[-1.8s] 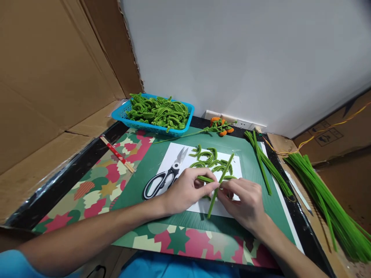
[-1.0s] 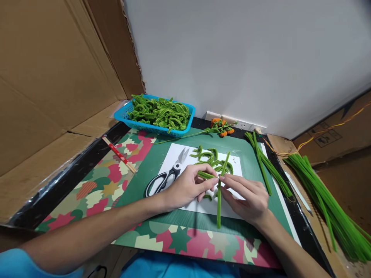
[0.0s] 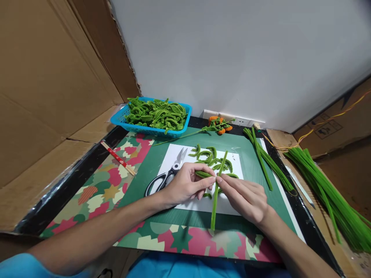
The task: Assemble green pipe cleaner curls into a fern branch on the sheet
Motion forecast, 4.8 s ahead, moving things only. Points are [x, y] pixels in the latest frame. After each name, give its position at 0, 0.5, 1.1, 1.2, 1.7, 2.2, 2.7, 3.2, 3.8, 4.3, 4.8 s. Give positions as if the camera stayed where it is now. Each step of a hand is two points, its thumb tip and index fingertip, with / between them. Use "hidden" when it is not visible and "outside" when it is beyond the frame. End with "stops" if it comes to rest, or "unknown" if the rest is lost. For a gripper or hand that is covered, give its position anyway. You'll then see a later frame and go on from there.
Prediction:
green pipe cleaner leaf: [214, 178] [213, 178] [213, 181] [213, 181] [212, 180] [219, 186] [214, 176] [214, 182] [216, 184] [214, 177] [221, 173]
left hand: [219, 180]/[216, 180] [218, 181]/[214, 181] [221, 184]/[216, 184] [220, 183]/[216, 184] [217, 182]/[216, 183] [211, 194]/[220, 194] [218, 178]/[216, 179] [219, 184]/[218, 186] [214, 184]/[218, 185] [215, 177]/[214, 179] [212, 170]/[209, 171]
right hand: [227, 190]/[218, 181] [226, 189]/[217, 181] [226, 191]/[217, 184] [225, 190]/[217, 183] [224, 185]/[218, 184] [217, 190]/[220, 197] [229, 190]/[221, 184] [227, 191]/[220, 186] [219, 182]/[218, 190] [217, 179]/[217, 186] [227, 176]/[228, 187]

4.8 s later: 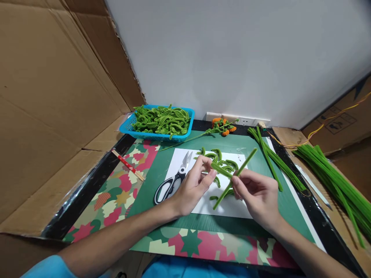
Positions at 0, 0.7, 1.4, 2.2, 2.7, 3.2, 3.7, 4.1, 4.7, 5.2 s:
green pipe cleaner leaf: [227, 175] [228, 173] [227, 181] [227, 182] [218, 178] [218, 180] [217, 181] stops
left hand: [217, 172]/[215, 173] [228, 189]/[221, 188] [224, 180]/[221, 182] [227, 186]/[222, 194] [225, 176]/[219, 175] [226, 178]/[220, 181] [225, 177]/[216, 184] [222, 174]/[214, 186] [224, 176]/[216, 189] [221, 176]/[216, 185]
right hand: [233, 178]/[235, 189] [232, 175]/[231, 177] [219, 187]/[217, 196] [227, 179]/[227, 183] [232, 178]/[231, 169] [232, 176]/[231, 175] [222, 186]/[221, 185] [224, 185]/[218, 184] [226, 181]/[222, 175] [223, 188]/[224, 187]

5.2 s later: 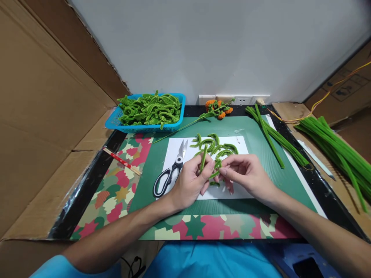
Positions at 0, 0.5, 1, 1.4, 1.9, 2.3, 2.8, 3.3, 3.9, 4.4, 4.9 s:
green pipe cleaner leaf: [211, 170] [213, 173] [213, 174] [212, 170] [211, 165] [215, 172] [216, 173] [219, 168] [209, 164] [209, 168] [210, 168]
left hand: [216, 162]/[212, 172] [220, 165]/[217, 175] [224, 168]/[218, 178] [222, 165]/[218, 171] [222, 164]/[217, 169] [226, 169]/[218, 176] [226, 176]/[218, 181] [227, 167]/[222, 173] [222, 164]/[215, 167] [224, 169]/[216, 172] [224, 170]/[217, 172]
right hand: [219, 175]/[220, 173] [221, 171]/[221, 172] [222, 172]/[222, 171] [223, 166]/[222, 164] [228, 169]/[222, 169] [228, 176]/[224, 178] [228, 182]/[221, 186] [240, 164]/[226, 158] [230, 166]/[222, 162] [228, 169]/[224, 173] [228, 167]/[224, 169]

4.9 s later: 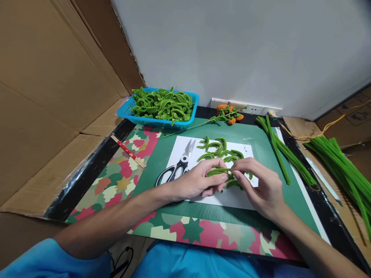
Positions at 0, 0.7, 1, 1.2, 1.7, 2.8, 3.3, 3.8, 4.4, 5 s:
green pipe cleaner leaf: [219, 171] [217, 167] [218, 169] [219, 170] [221, 180] [217, 172] [217, 173] [217, 177] [215, 172] [216, 169]
left hand: [234, 175]/[225, 176] [231, 168]/[223, 170] [232, 171]/[226, 171] [232, 172]/[227, 173] [234, 185]/[231, 185] [234, 174]/[225, 176] [229, 174]/[227, 175] [232, 177]/[229, 182] [228, 171]/[223, 177] [229, 168]/[224, 171]
right hand: [236, 173]/[233, 175] [234, 174]/[232, 174] [234, 175]/[232, 176] [234, 175]/[232, 177] [234, 175]/[236, 193] [233, 178]/[231, 184] [234, 179]/[232, 188] [233, 175]/[238, 196] [229, 177]/[228, 171] [230, 175]/[228, 164]

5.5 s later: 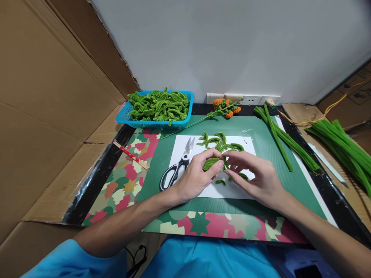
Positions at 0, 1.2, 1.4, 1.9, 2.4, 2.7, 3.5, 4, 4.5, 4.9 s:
green pipe cleaner leaf: [213, 163] [216, 172] [216, 173] [215, 171] [222, 169] [221, 169] [216, 171] [216, 177] [214, 170] [213, 165]
left hand: [227, 161]/[223, 163] [233, 175]/[226, 177] [234, 176]/[226, 177] [232, 173]/[224, 177] [219, 173]/[224, 178] [221, 173]/[226, 176] [233, 170]/[226, 178] [236, 177]/[228, 180] [221, 173]/[226, 175] [230, 167]/[227, 175]
right hand: [229, 171]/[224, 155] [238, 176]/[230, 179] [235, 178]/[231, 178] [235, 176]/[232, 182] [226, 168]/[232, 178] [224, 167]/[232, 178] [236, 173]/[230, 176] [235, 177]/[234, 186] [225, 160]/[234, 179] [234, 169]/[236, 180]

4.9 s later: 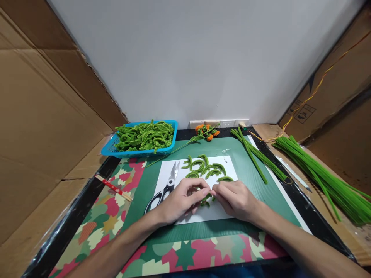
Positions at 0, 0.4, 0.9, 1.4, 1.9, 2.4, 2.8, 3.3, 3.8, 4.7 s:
green pipe cleaner leaf: [197, 190] [202, 199] [198, 196] [200, 192] hidden hidden hidden [199, 201] [200, 199] [207, 188]
left hand: [211, 190]/[211, 198] [213, 197]/[209, 202] [211, 196]/[207, 200] [210, 191]/[212, 199] [213, 200]/[208, 202] [207, 194]/[209, 199] [215, 194]/[211, 200] [209, 196]/[209, 201] [212, 196]/[214, 198] [211, 191]/[214, 194]
right hand: [215, 191]/[219, 201] [216, 196]/[218, 205] [207, 189]/[219, 203] [214, 193]/[217, 203] [215, 198]/[218, 208] [207, 187]/[218, 200] [217, 192]/[218, 201] [211, 191]/[213, 200] [215, 191]/[215, 198] [216, 176]/[219, 185]

